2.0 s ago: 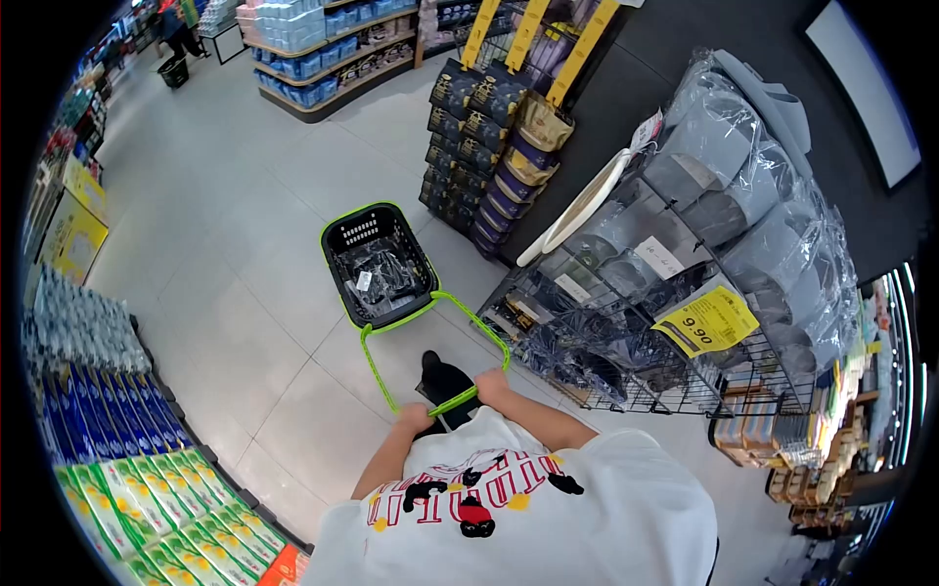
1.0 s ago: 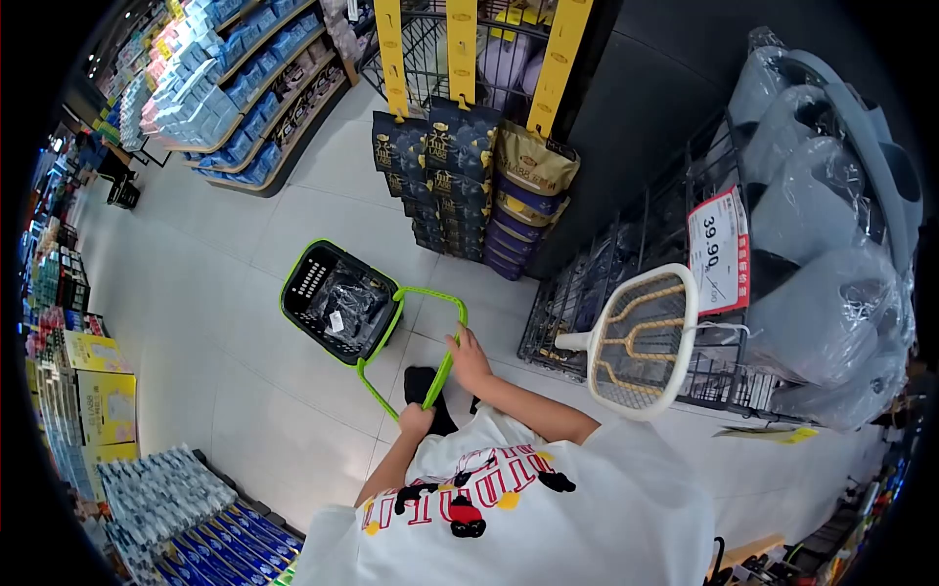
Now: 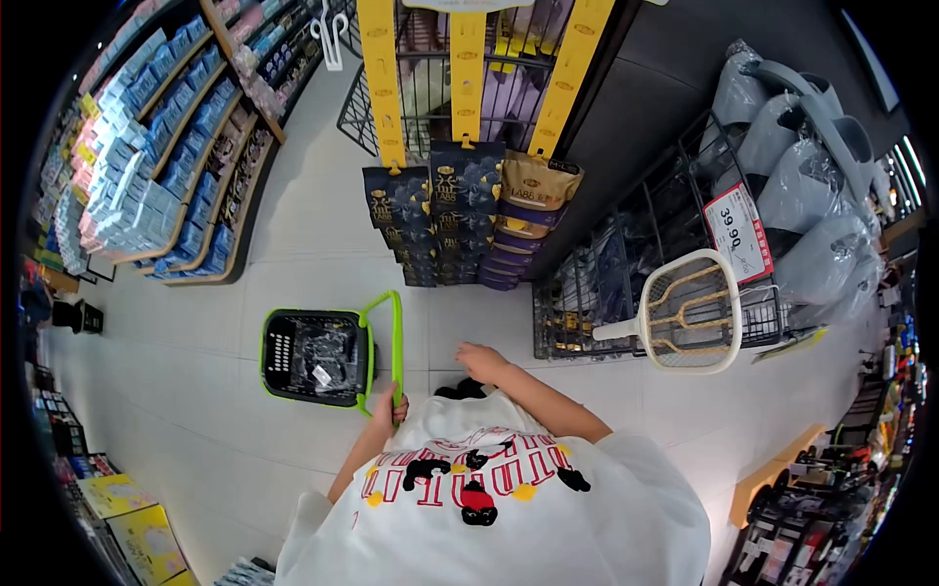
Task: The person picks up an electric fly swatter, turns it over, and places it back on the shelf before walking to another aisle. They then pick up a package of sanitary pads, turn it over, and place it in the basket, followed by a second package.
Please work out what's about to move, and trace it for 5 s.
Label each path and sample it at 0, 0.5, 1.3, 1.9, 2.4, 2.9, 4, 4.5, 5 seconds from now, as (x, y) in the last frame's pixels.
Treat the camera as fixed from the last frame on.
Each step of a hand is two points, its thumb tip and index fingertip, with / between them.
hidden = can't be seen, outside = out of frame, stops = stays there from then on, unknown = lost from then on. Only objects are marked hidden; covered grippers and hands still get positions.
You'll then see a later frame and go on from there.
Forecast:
black shopping basket with green handle: (318, 356) (340, 361) (348, 359) (353, 365) stops
white electric fly swatter: (684, 314) (684, 314) (684, 314) (664, 300) (682, 300) (685, 300) (673, 301) (665, 307) (675, 307)
left hand: (395, 378)/(397, 401) (410, 392)/(419, 408) (407, 378)/(418, 390) (412, 346)/(412, 344) (467, 334)/(466, 312) (464, 329)/(456, 320) (469, 334)/(459, 329) (468, 333)/(463, 326) (463, 334)/(454, 328)
right hand: (470, 366)/(459, 358) (513, 361)/(512, 350) (599, 322)/(613, 315) (567, 302)/(561, 295) (515, 314)/(507, 305) (518, 317)/(505, 311) (516, 326)/(504, 318) (516, 330)/(503, 312) (646, 306)/(633, 280)

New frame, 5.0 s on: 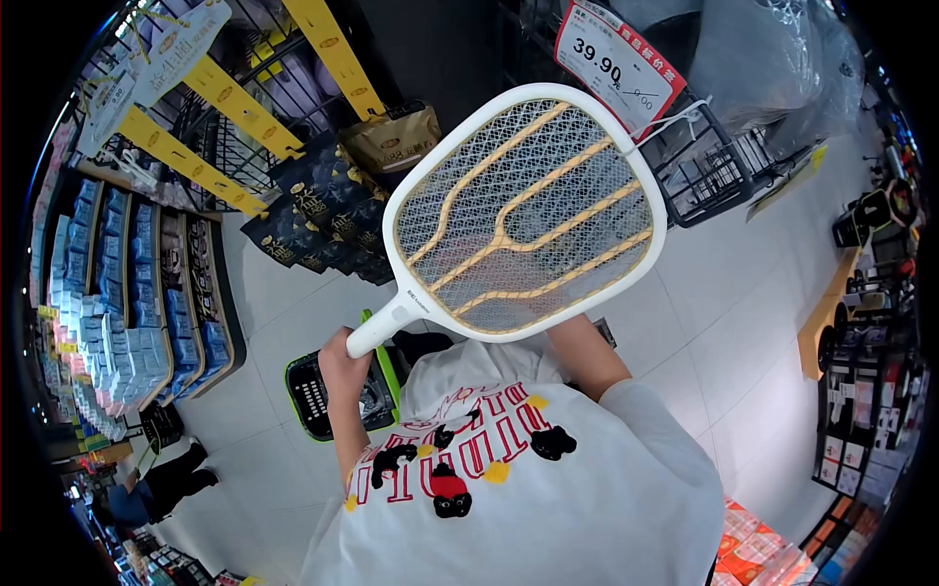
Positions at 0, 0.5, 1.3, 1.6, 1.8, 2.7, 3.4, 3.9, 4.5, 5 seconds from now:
white electric fly swatter: (512, 226) (479, 230) (473, 218) (485, 218) (509, 220) (511, 249) (493, 216) (502, 225) (488, 242) (408, 299)
left hand: (368, 340)/(358, 340) (316, 344)/(305, 339) (307, 351)/(295, 349) (339, 334)/(328, 328) (357, 331)/(348, 326) (362, 371)/(360, 361) (326, 369)/(358, 361) (319, 359)/(355, 360) (326, 360)/(354, 360) (297, 372)/(321, 365)
right hand: (521, 225)/(499, 198) (647, 260)/(629, 213) (620, 222)/(626, 188) (631, 211)/(628, 195) (662, 225)/(653, 214) (703, 133)/(720, 104) (720, 134)/(719, 108) (716, 124)/(714, 104) (700, 115)/(704, 100) (691, 115)/(699, 102)

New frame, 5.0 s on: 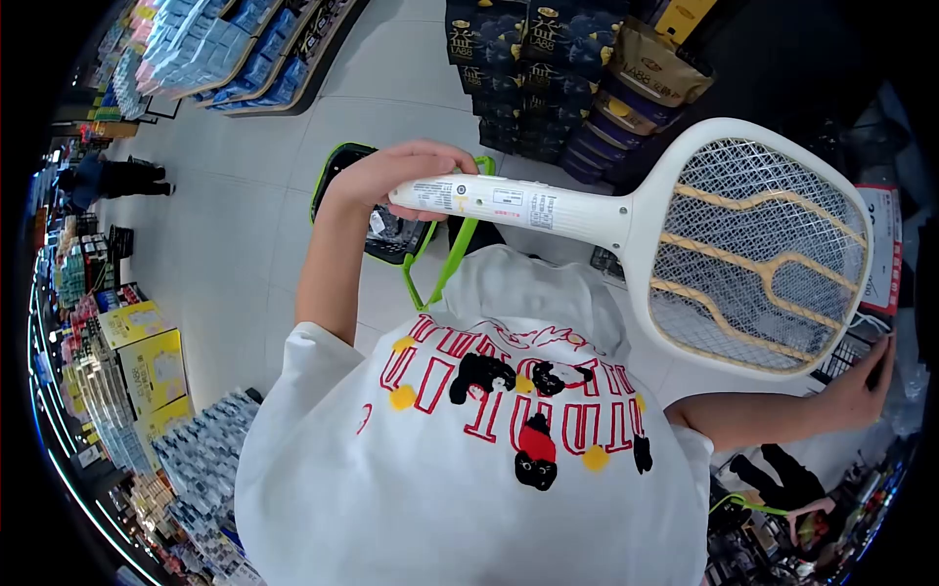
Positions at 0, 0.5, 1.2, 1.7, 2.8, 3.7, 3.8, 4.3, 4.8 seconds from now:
white electric fly swatter: (737, 252) (728, 264) (723, 271) (730, 268) (727, 268) (733, 261) (734, 260) (734, 254) (733, 248)
left hand: (448, 163)/(472, 179) (384, 217)/(440, 202) (387, 238)/(421, 234) (385, 232)/(416, 229) (389, 207)/(450, 201) (422, 186)/(461, 200) (423, 182)/(463, 200) (432, 173)/(475, 179) (456, 163)/(488, 180)

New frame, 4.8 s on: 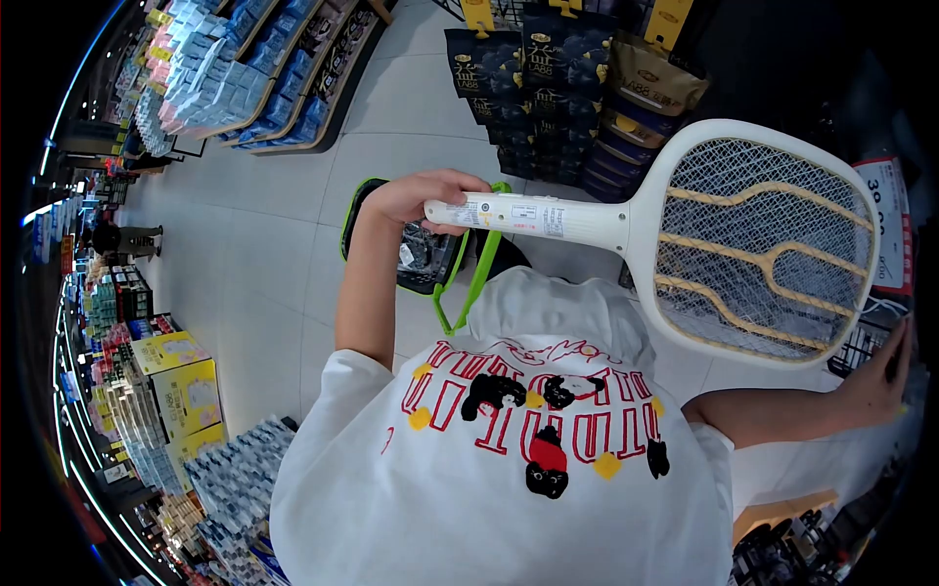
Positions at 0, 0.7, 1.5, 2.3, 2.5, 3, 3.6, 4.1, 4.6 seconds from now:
white electric fly swatter: (734, 246) (751, 237) (736, 227) (735, 209) (720, 207) (720, 204) (712, 197) (730, 194) (780, 252)
left hand: (460, 194)/(493, 207) (488, 193)/(505, 205) (488, 197)/(489, 167) (433, 186)/(451, 183) (432, 207)/(445, 214) (470, 220)/(445, 233) (447, 259)/(419, 214) (475, 224)/(451, 163) (499, 267)/(489, 247)
right hand: (902, 323)/(903, 320) (901, 320)/(905, 317) (902, 319)/(906, 313) (593, 246)/(590, 184) (591, 220)/(582, 166) (597, 237)/(587, 185) (604, 263)/(586, 204) (598, 220)/(594, 178) (683, 215)/(685, 210)

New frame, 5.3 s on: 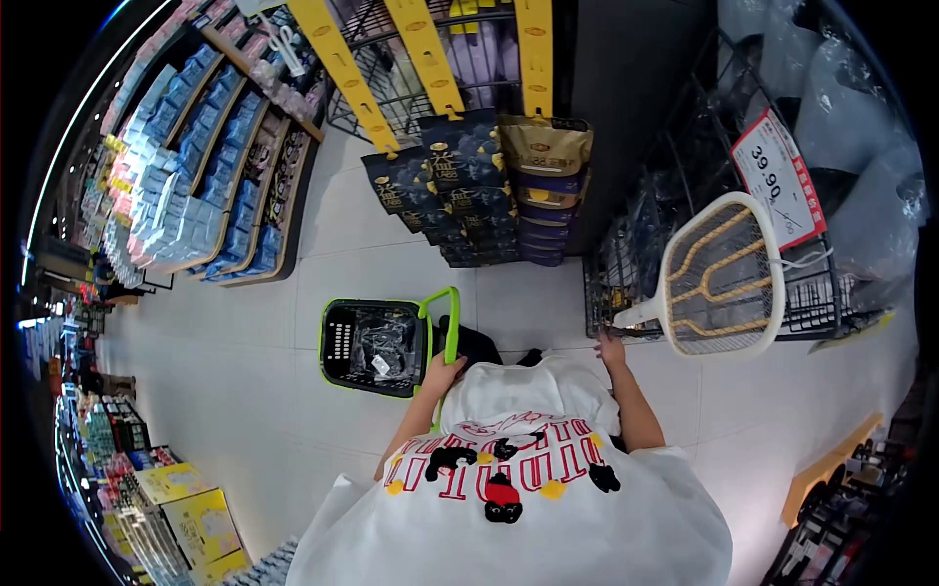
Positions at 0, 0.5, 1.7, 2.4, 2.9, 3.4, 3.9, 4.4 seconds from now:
black shopping basket with green handle: (376, 347) (350, 343) (252, 360) (234, 338) (222, 359) (204, 350) (235, 294) (262, 351)
left hand: (465, 356)/(461, 357) (457, 359)/(450, 362) (446, 355)/(440, 370) (422, 361)/(426, 370) (388, 393)/(398, 400) (378, 363)/(395, 384) (418, 363)/(431, 378) (448, 375)/(461, 391)
right hand: (597, 328)/(597, 334) (586, 367)/(589, 368) (515, 335)/(516, 326) (378, 345)/(391, 337) (370, 361)/(377, 350) (410, 337)/(411, 325) (452, 304)/(449, 299) (483, 323)/(479, 317)

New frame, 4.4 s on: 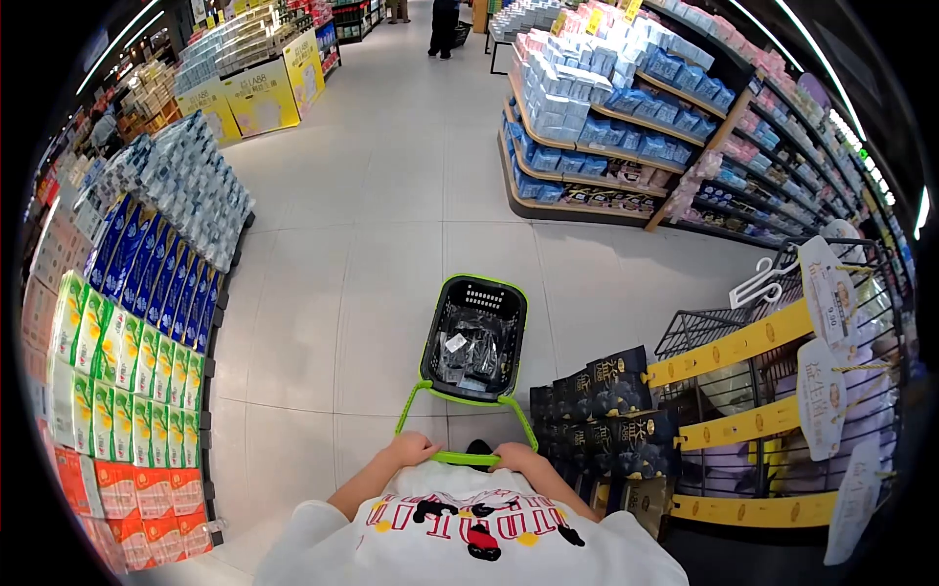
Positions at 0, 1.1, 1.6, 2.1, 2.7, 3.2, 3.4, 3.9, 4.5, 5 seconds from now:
black shopping basket with green handle: (474, 340) (490, 307) (509, 264) (507, 243) (490, 209) (480, 200) (479, 198) (474, 188) (487, 175) (500, 158)
left hand: (442, 445)/(425, 451) (471, 418)/(454, 434) (492, 396)/(464, 395) (490, 365)/(471, 367) (480, 321)/(465, 324) (464, 305)/(466, 307) (463, 302)/(460, 304) (466, 294)/(449, 294) (467, 275)/(462, 276) (481, 247)/(474, 249)
right hand: (490, 470)/(495, 461) (533, 435)/(522, 432) (527, 400)/(523, 389) (524, 373)/(526, 366) (522, 327)/(525, 325) (523, 311)/(527, 311) (522, 308)/(525, 307) (512, 296)/(511, 291) (522, 270)/(522, 267) (537, 239)/(538, 237)

